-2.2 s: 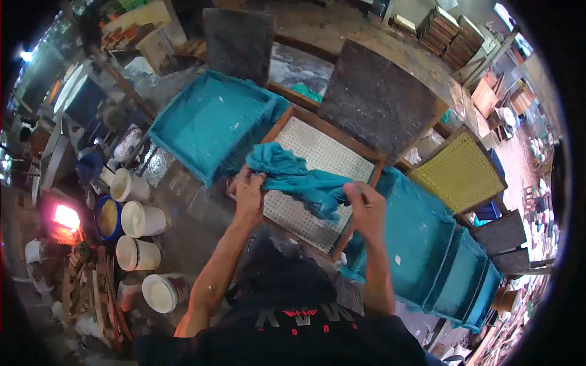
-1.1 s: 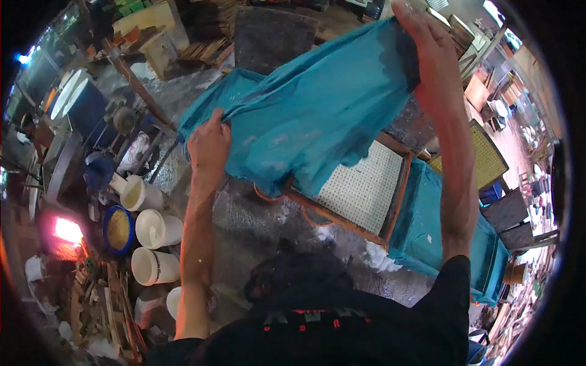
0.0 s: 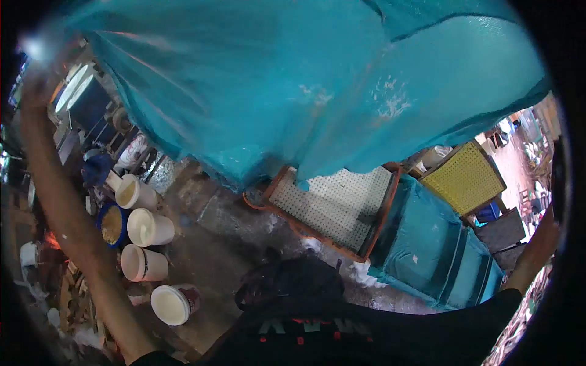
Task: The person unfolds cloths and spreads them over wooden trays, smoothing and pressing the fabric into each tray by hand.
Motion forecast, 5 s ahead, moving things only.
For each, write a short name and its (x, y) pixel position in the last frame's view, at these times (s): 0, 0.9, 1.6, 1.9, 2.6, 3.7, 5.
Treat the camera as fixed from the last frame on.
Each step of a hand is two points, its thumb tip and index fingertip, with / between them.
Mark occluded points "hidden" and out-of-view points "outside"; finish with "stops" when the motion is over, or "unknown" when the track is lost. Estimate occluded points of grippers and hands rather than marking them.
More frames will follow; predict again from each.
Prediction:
teal cloth: (307, 82) (368, 149) (363, 156) (387, 144) hidden (388, 128) (334, 178)
left hand: (68, 50)/(83, 35) (342, 120)/(347, 95) (236, 120)/(244, 97) (181, 103)/(193, 75) unknown

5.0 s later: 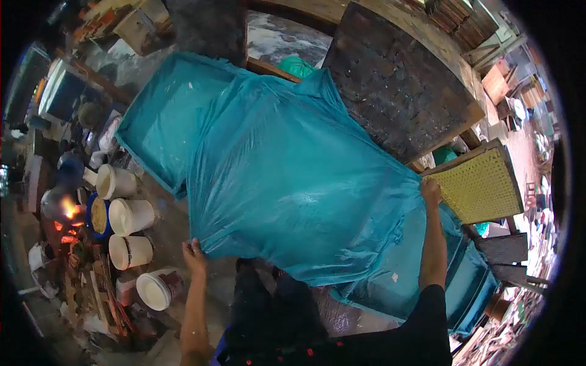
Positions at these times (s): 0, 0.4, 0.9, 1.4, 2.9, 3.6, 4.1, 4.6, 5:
teal cloth: (293, 178) (291, 174) (272, 164) (261, 164) (309, 193) (328, 193) (330, 190) (290, 169) (278, 166)
left hand: (193, 237)/(193, 240) (196, 236)/(196, 239) (202, 231)/(204, 232) (185, 238)/(186, 240) (296, 258)/(310, 258) (375, 181)/(386, 170) (371, 181)/(381, 170) (293, 175)/(291, 157) (280, 170)/(275, 151)
right hand: (424, 176)/(428, 180) (362, 121)/(365, 115) (322, 101)/(323, 95) (282, 91)/(283, 83) (314, 314)/(307, 314) (405, 173)/(404, 167) (401, 162)/(405, 156) (295, 128)/(293, 116) (270, 118)/(273, 106)

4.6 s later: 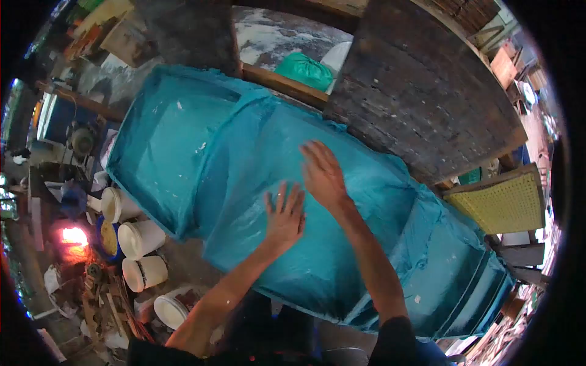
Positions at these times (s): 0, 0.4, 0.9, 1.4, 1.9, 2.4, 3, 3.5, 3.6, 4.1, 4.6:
teal cloth: (307, 210) (294, 205) (266, 216) (270, 217) (288, 207) (303, 203) (320, 213) (328, 215) (329, 217) (348, 222) (354, 228)
left hand: (309, 213)/(307, 191) (294, 207)/(286, 184) (190, 253)/(186, 245) (190, 261)/(186, 258) (186, 278)/(184, 275) (205, 261)/(206, 253) (322, 163)/(324, 145) (328, 166)/(328, 145) (329, 168)/(329, 148) (344, 265)/(362, 253) (351, 280)/(366, 274)
right hand: (309, 161)/(306, 146) (277, 143)/(279, 126) (264, 181)/(261, 163) (240, 260)/(224, 252) (238, 258)/(223, 249) (262, 180)/(258, 172) (344, 173)/(351, 160) (383, 193)/(394, 182) (386, 192)/(399, 184) (418, 265)/(426, 252) (411, 276)/(416, 269)

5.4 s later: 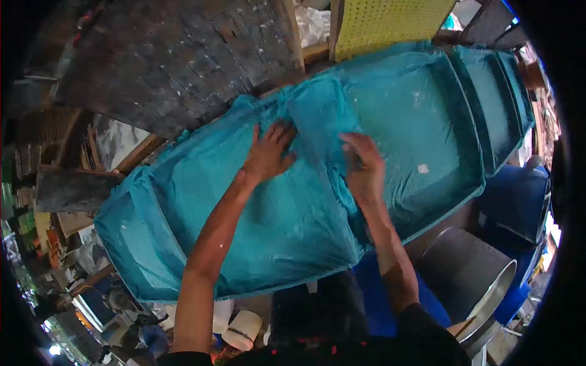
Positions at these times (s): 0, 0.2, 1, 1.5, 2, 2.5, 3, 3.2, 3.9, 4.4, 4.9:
teal cloth: (252, 192) (255, 206) (263, 210) (250, 212) (235, 218) (233, 218) (208, 242) (225, 226) (241, 213) (237, 214) (228, 227)
left hand: (296, 153)/(291, 126) (300, 154)/(293, 127) (323, 266)/(341, 260) (321, 257)/(336, 254) (260, 275)/(265, 242) (237, 269)/(235, 251) (156, 259)/(143, 251) (158, 248)/(148, 236) (187, 247)/(187, 240) (216, 291)/(216, 286) (202, 306)/(188, 302)
right hand: (344, 144)/(341, 134) (324, 141)/(318, 139) (369, 264)/(360, 261) (380, 266)/(380, 263) (293, 266)/(271, 238) (273, 272)/(251, 246) (273, 292)/(266, 276) (309, 308)/(304, 297) (223, 281)/(216, 273) (227, 279)/(218, 279) (233, 271)/(224, 260)

